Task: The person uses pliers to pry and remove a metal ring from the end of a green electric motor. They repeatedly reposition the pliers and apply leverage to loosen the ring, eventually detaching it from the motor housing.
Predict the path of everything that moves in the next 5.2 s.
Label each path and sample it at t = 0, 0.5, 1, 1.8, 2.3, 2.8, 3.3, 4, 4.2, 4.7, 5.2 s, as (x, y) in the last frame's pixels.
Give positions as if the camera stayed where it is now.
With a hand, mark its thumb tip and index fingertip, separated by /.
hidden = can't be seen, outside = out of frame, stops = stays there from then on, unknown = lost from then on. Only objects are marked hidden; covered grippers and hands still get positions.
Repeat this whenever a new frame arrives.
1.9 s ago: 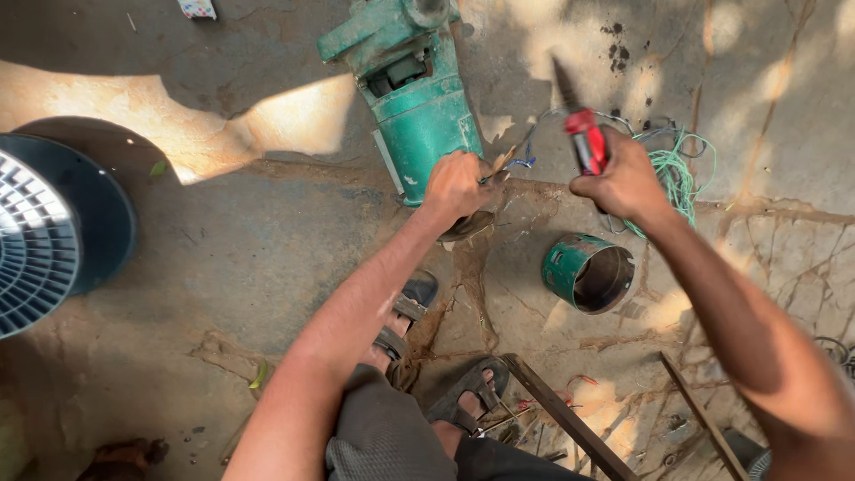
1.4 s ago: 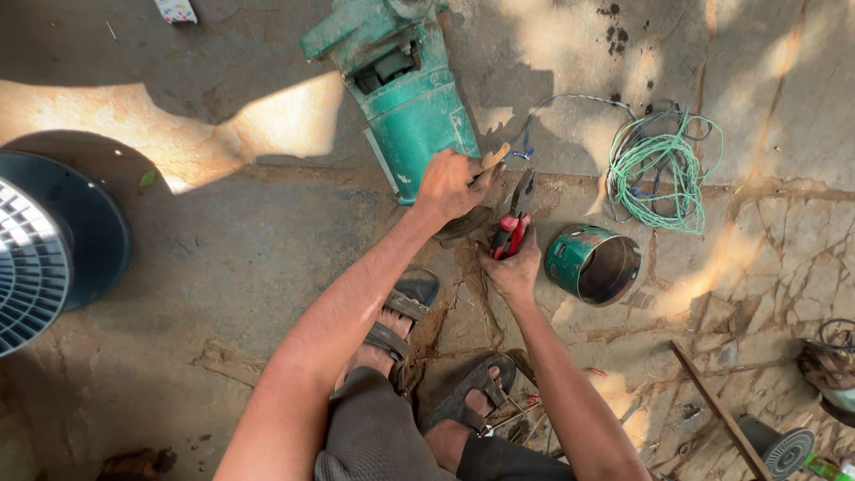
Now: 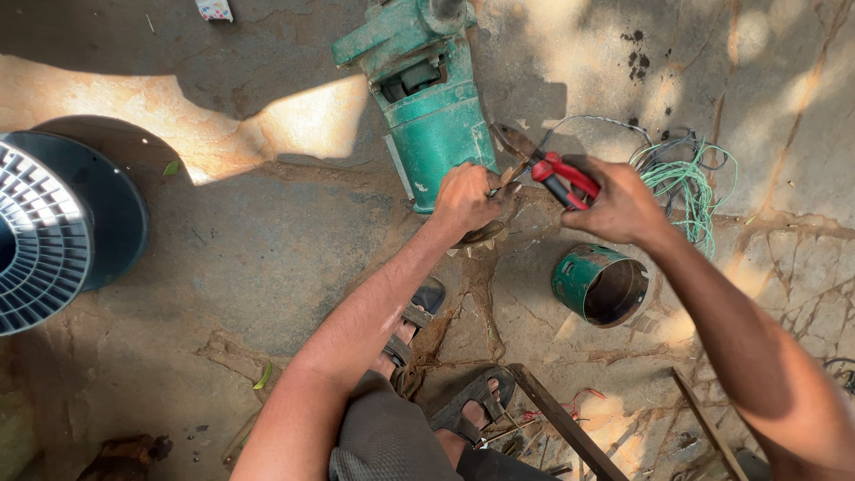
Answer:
red-handled pliers: (542, 167) (604, 107) (591, 178) (544, 199) (559, 126) (675, 80) (553, 223) (529, 225) (534, 206) (563, 187) (545, 169)
right hand: (574, 216)/(574, 160) (604, 179)/(615, 133) (539, 229)/(574, 196) (521, 237)/(547, 209) (576, 179)/(583, 116) (623, 159)/(646, 98) (527, 262)/(554, 230) (494, 249)/(533, 231) (500, 232)/(533, 218) (552, 238)/(575, 185) (576, 194)/(580, 143)

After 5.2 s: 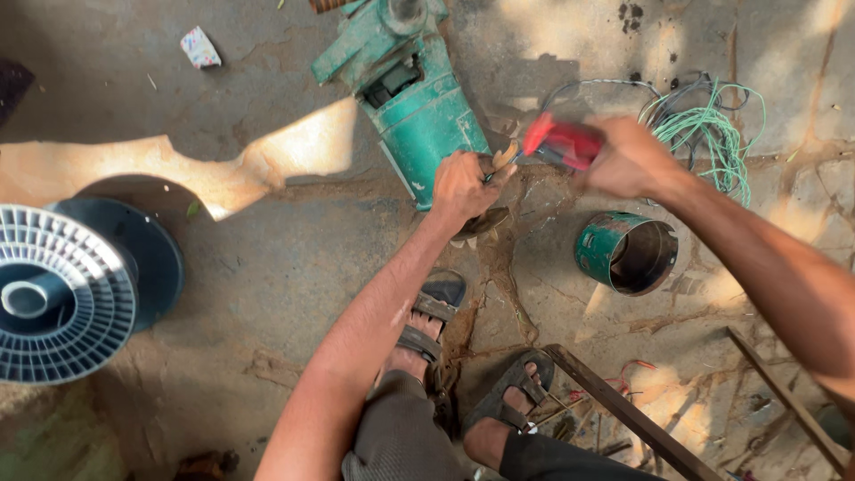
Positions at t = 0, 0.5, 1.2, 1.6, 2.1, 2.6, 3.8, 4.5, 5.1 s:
red-handled pliers: (541, 136) (542, 138) (533, 203) (535, 182) (563, 140) (583, 70) (539, 295) (547, 329) (547, 329)
rusty metal wrench: (493, 171) (491, 170) (491, 173) (491, 174) (495, 172) (498, 170) (428, 237) (368, 279) (361, 289)
round dusty fan disc: (482, 222) (482, 222) (482, 222) (482, 222) (482, 222) (482, 222) (482, 222) (482, 222) (565, 276)
left hand: (514, 169)/(494, 167) (513, 169)/(487, 172) (510, 169)/(489, 179) (512, 170)/(490, 179) (514, 170)/(491, 179) (514, 171)/(492, 181) (459, 231)/(453, 239) (397, 285)/(376, 285) (398, 294)/(378, 287)
right hand: (576, 156)/(573, 103) (568, 177)/(575, 117) (502, 242)/(532, 211) (512, 222)/(535, 196) (561, 202)/(580, 144) (575, 152)/(587, 93) (510, 314)/(541, 302) (484, 280)/(524, 242) (567, 297)/(582, 282)

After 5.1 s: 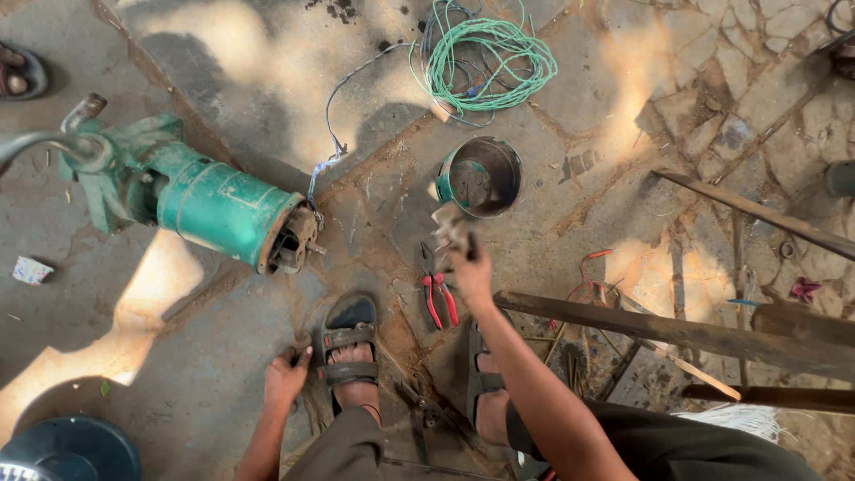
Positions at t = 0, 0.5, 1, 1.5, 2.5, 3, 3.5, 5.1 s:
red-handled pliers: (436, 285) (433, 288) (434, 288) (349, 287) (369, 288) (368, 290) (420, 310) (423, 318)
rusty metal wrench: (297, 353) (303, 352) (289, 360) (288, 401) stops
round dusty fan disc: (450, 226) (473, 174) stops
left hand: (315, 338)/(302, 342) (315, 341)/(303, 343) (292, 352)/(276, 347) (364, 269)/(354, 282) (280, 290)/(298, 295) (278, 250)/(290, 254) (255, 329)/(264, 323) outside
right hand: (443, 244)/(455, 222) (438, 301)/(457, 277) (426, 310)/(440, 300) (384, 306)/(369, 293) (390, 317)/(380, 307) (390, 319)/(371, 303) (423, 333)/(423, 313) (438, 440)/(416, 391)

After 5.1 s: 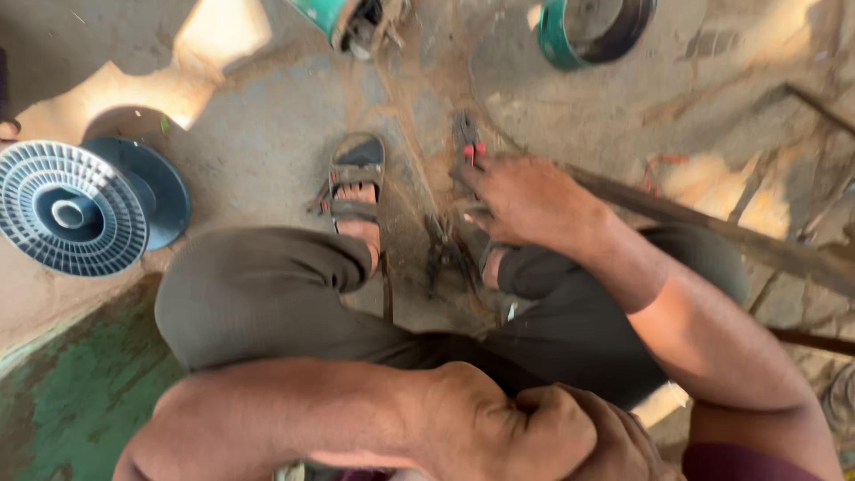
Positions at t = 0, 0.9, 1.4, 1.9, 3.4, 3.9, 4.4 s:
green electric pump motor: (337, 16) outside outside outside outside outside outside
left hand: (601, 425)/(582, 400) (531, 231)/(570, 179) unknown
right hand: (472, 225)/(465, 179) outside outside outside (387, 61)/(381, 73) (376, 133)/(384, 133) (321, 200)/(329, 188)

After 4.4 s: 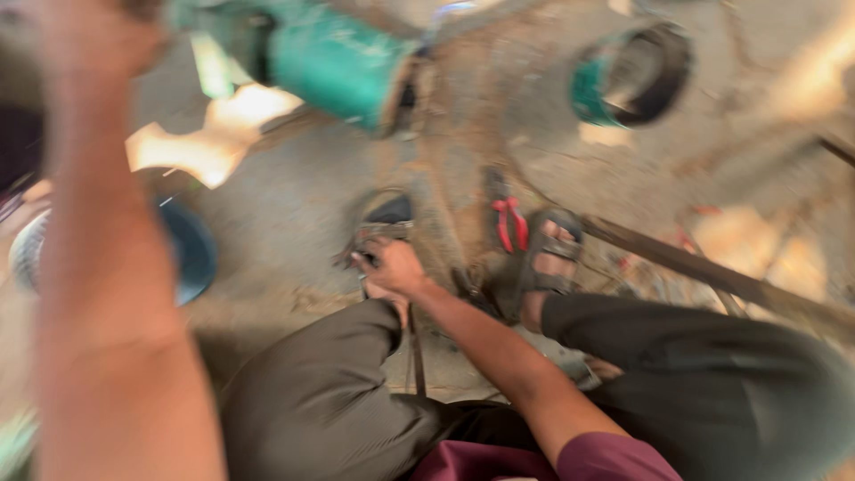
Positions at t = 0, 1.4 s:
red-handled pliers: (505, 208) (431, 172)
left hand: (149, 6)/(118, 9) outside
right hand: (355, 256)/(363, 243) (465, 207)/(435, 185)

